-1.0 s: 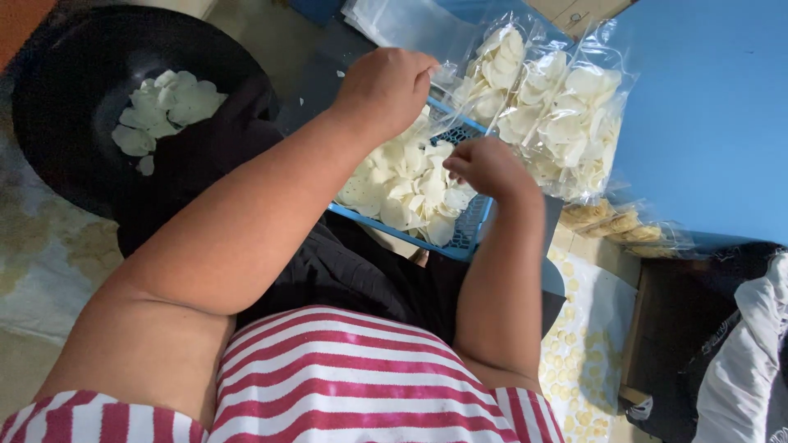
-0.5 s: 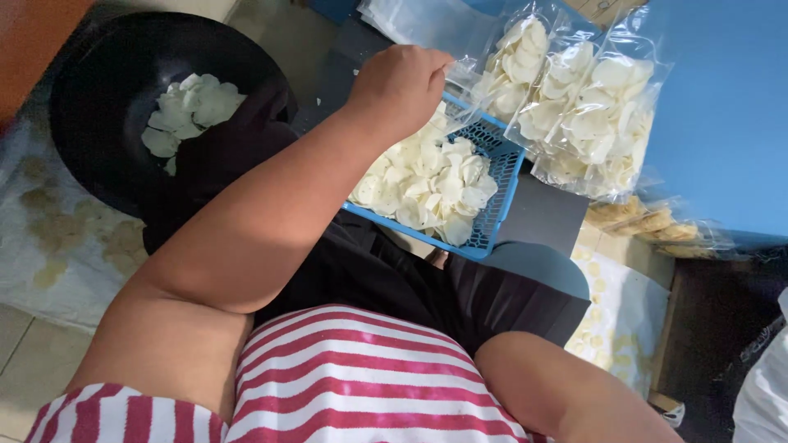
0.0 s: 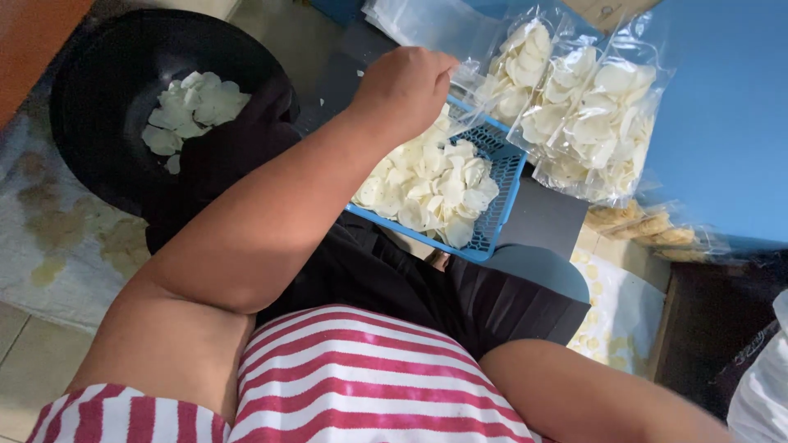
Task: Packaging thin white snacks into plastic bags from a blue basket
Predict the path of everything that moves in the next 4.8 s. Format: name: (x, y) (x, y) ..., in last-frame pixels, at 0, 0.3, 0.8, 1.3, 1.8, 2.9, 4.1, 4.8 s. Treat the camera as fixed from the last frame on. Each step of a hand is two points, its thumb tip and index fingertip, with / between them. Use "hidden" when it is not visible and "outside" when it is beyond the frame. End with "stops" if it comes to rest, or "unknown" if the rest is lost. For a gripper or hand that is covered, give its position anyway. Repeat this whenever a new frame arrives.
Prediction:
partly filled clear plastic bag: (449, 111) (453, 108) (454, 112) (450, 109) (457, 111) (447, 105) (474, 109) (466, 109)
thin white snack chip: hidden hidden hidden (530, 101) (492, 79) hidden hidden hidden
left hand: (443, 73)/(451, 67) (447, 72)/(451, 65) (447, 73)/(453, 66) (450, 72)/(452, 75) (453, 71)/(453, 80) (441, 71)/(449, 65) (465, 96)/(489, 89) (462, 82)/(485, 72)
right hand: (725, 389)/(717, 384) (510, 179)/(506, 179) (472, 179)/(483, 175) (554, 106)/(554, 92) (510, 93)/(485, 85) (478, 168)/(480, 167) (537, 108)/(542, 104) (499, 107)/(497, 78)

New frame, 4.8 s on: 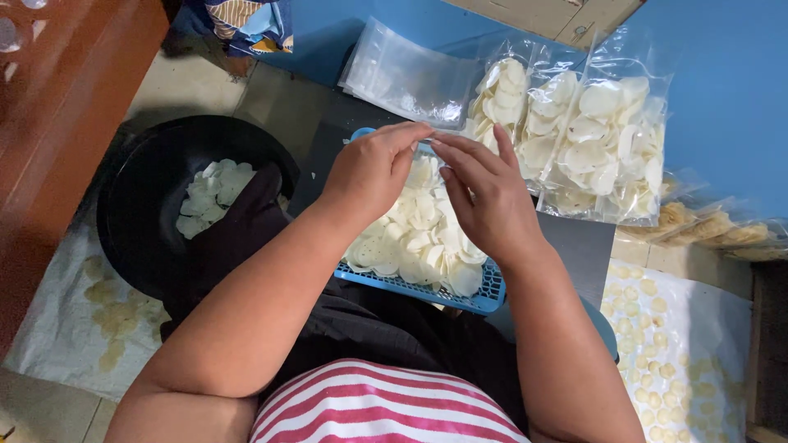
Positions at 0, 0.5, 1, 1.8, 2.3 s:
right hand: (444, 168)/(433, 144) (447, 233)/(442, 219) (421, 246)/(418, 238) (469, 204)/(455, 196) (540, 145)/(545, 140)

